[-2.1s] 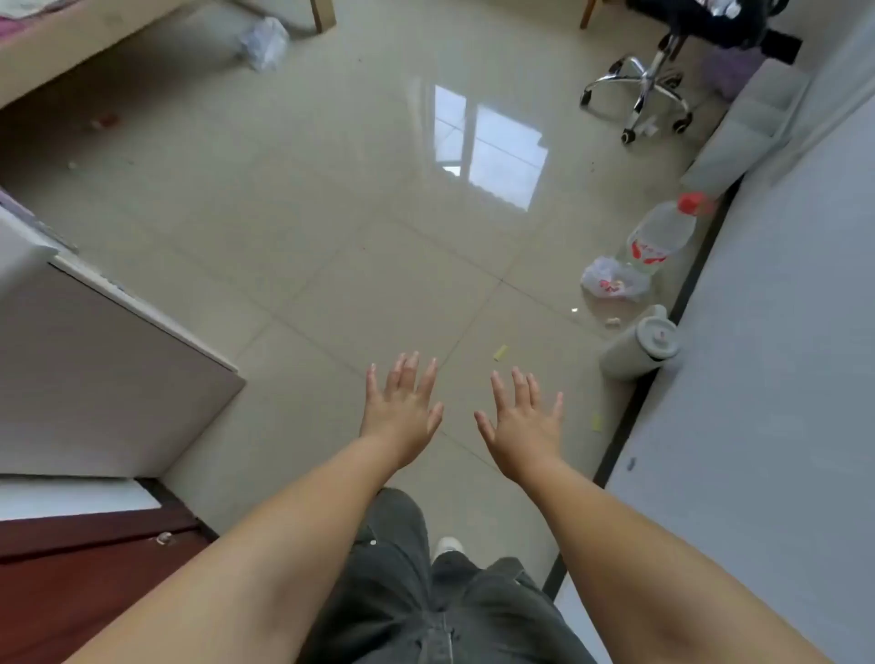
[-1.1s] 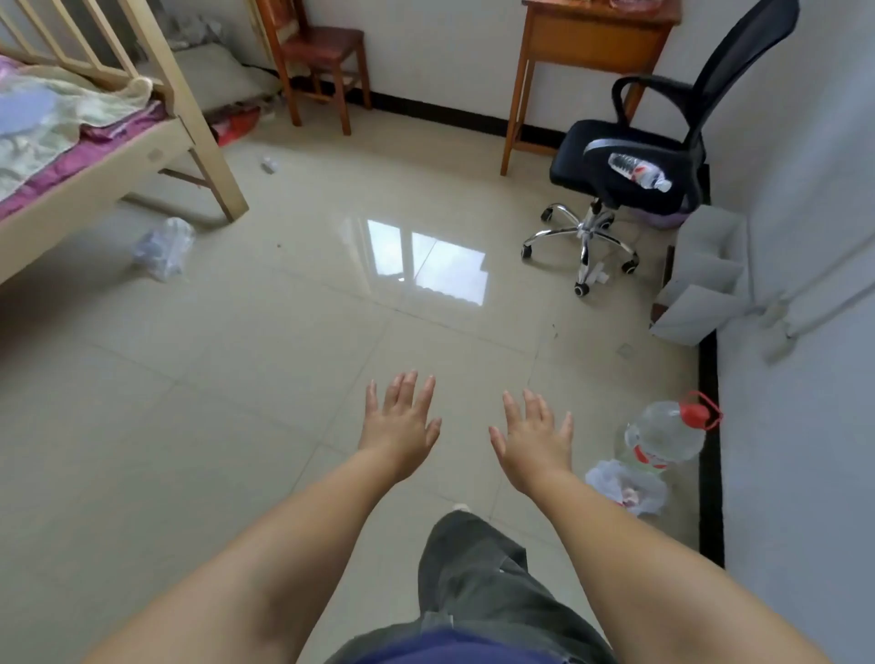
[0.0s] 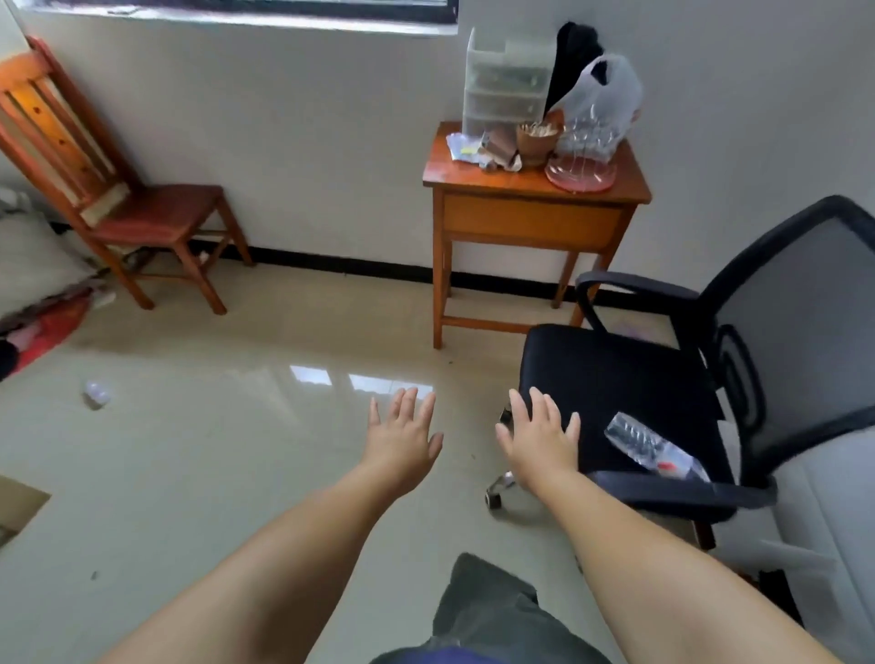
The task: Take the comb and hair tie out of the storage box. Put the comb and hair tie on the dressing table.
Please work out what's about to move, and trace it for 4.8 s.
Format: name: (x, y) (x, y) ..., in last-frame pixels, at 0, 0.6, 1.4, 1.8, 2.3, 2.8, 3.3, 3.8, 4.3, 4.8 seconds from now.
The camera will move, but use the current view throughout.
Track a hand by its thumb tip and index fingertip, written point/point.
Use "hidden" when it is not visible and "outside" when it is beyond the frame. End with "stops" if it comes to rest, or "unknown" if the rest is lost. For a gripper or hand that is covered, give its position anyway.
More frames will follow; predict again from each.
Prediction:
teal wide-tooth comb: hidden hidden hidden (492, 23) (492, 23) (497, 61) (503, 55) (466, 48) (301, 126) (5, 337)
beige scrunchie hair tie: hidden hidden hidden (478, 43) (478, 43) (487, 67) (493, 55) (438, 52) (274, 166) (16, 406)
translucent plastic drawer: (507, 81) (507, 81) (506, 84) (506, 95) (506, 108) (506, 108) (506, 108) (506, 108) hidden hidden
left hand: (437, 427)/(427, 387) (418, 185)/(414, 167) (469, 65)/(472, 68) (471, 62)/(474, 68) (479, 73)/(480, 71) (480, 93)/(481, 94) (484, 83)/(485, 82) (422, 82)/(427, 78) (261, 198)/(265, 186) (9, 436)/(2, 424)
right hand: (502, 424)/(515, 390) (468, 182)/(480, 168) (504, 97)/(502, 86) (503, 116)/(500, 106) (504, 98)/(497, 98) (508, 105)/(515, 102) (511, 95)/(511, 95) (481, 84)/(479, 86) (326, 159)/(323, 158) (56, 339)/(61, 346)

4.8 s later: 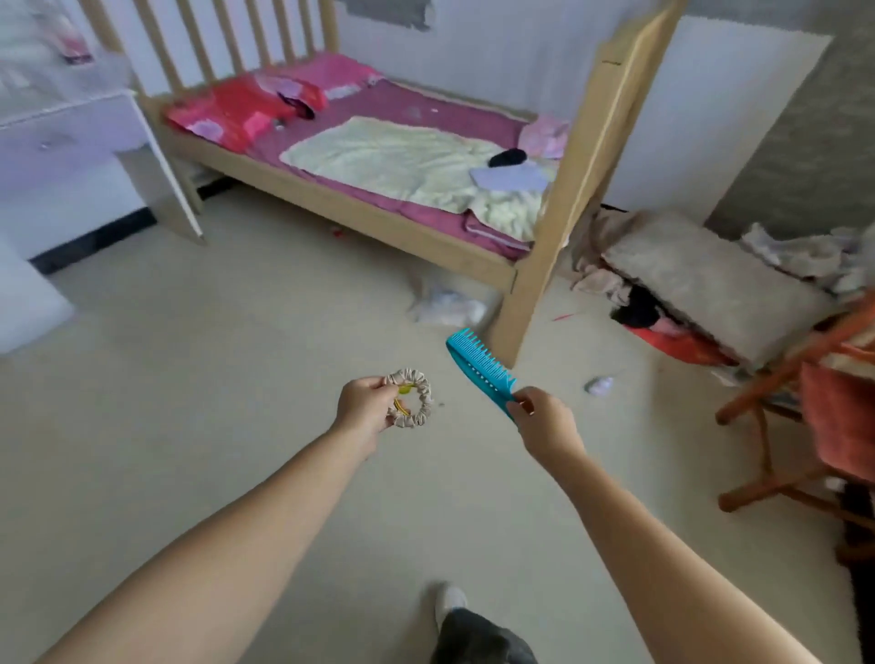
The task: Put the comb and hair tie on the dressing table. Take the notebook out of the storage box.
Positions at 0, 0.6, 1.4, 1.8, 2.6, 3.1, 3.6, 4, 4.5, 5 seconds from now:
teal wide-tooth comb: (488, 376) (211, 262) (84, 141) (33, 114) (29, 130) (37, 133) (37, 133) (37, 133) hidden hidden
thin teal tail comb: hidden hidden hidden hidden (55, 156) (76, 148) (77, 144) (77, 144) hidden hidden
beige scrunchie hair tie: (407, 398) (131, 286) (9, 131) outside outside outside outside hidden hidden hidden
left hand: (397, 393)/(407, 387) (131, 291)/(129, 289) (4, 139)/(4, 132) outside outside outside (19, 95)/(34, 90) (74, 148)/(100, 141) (67, 258)/(96, 256) (184, 394)/(215, 403)
right hand: (512, 406)/(511, 409) (218, 260)/(219, 269) (76, 125)/(80, 134) (23, 97)/(26, 106) (16, 105)/(17, 109) (27, 102)/(37, 105) (44, 104)/(62, 103) (66, 165)/(92, 167) (40, 288)/(57, 304) (92, 469)/(90, 514)

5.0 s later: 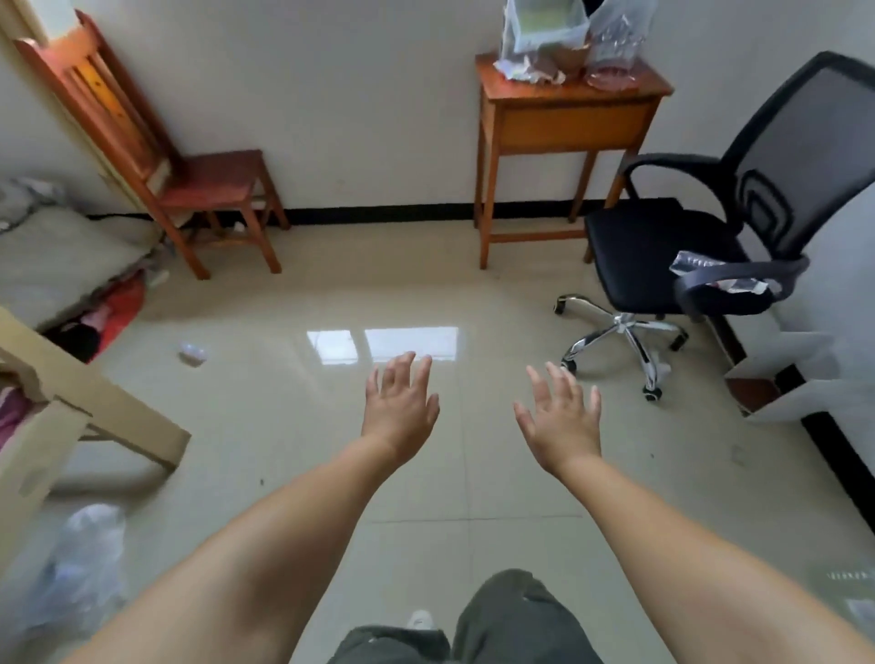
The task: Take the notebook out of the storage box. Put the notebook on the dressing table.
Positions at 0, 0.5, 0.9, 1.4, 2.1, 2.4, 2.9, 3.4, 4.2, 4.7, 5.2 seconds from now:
green cartoon notebook: (544, 16) (544, 16) (544, 16) (544, 16) (542, 16) outside (553, 23) (539, 12) (416, 89) (462, 201) (517, 359)
translucent plastic drawer: (545, 25) (545, 25) (545, 25) (545, 25) (545, 25) (524, 19) (543, 10) (520, 12) hidden hidden hidden
left hand: (432, 392)/(423, 353) (516, 204)/(507, 185) (511, 116)/(503, 101) (523, 50)/(508, 40) (522, 41)/(514, 47) (523, 31)/(512, 36) (516, 16)/(506, 23) (503, 11)/(502, 25) (419, 98)/(420, 96) (489, 198)/(479, 206) (572, 357)/(562, 372)
right hand: (519, 400)/(532, 367) (591, 211)/(598, 196) (563, 118)/(570, 108) (556, 25)/(563, 16) (559, 5)/(556, 8) outside (556, 9)/(554, 13) outside (426, 66)/(421, 74) (440, 178)/(441, 185) (481, 339)/(481, 353)

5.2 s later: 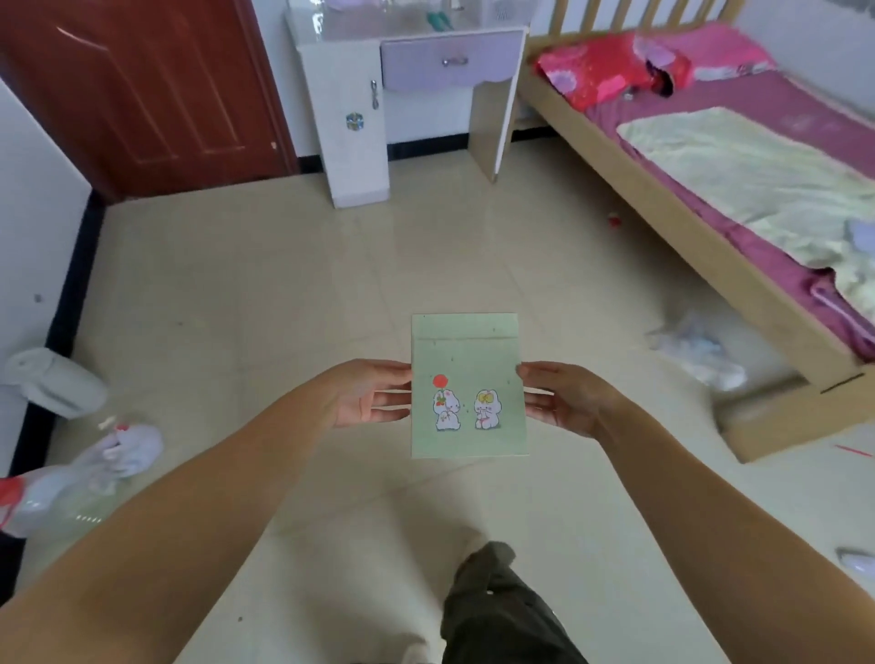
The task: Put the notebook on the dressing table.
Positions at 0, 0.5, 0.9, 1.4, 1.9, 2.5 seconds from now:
green cartoon notebook: (468, 385) (416, 175) (370, 78) (382, 27) (381, 20) (383, 30)
left hand: (416, 378)/(421, 375) (381, 175)/(383, 180) (342, 75)/(345, 77) (362, 27)/(364, 29) (364, 18)/(363, 20) (368, 26)/(363, 31)
right hand: (514, 372)/(507, 369) (446, 163)/(444, 164) (394, 72)/(393, 74) (399, 20)/(399, 23) (394, 13)/(395, 19) (394, 26)/(399, 30)

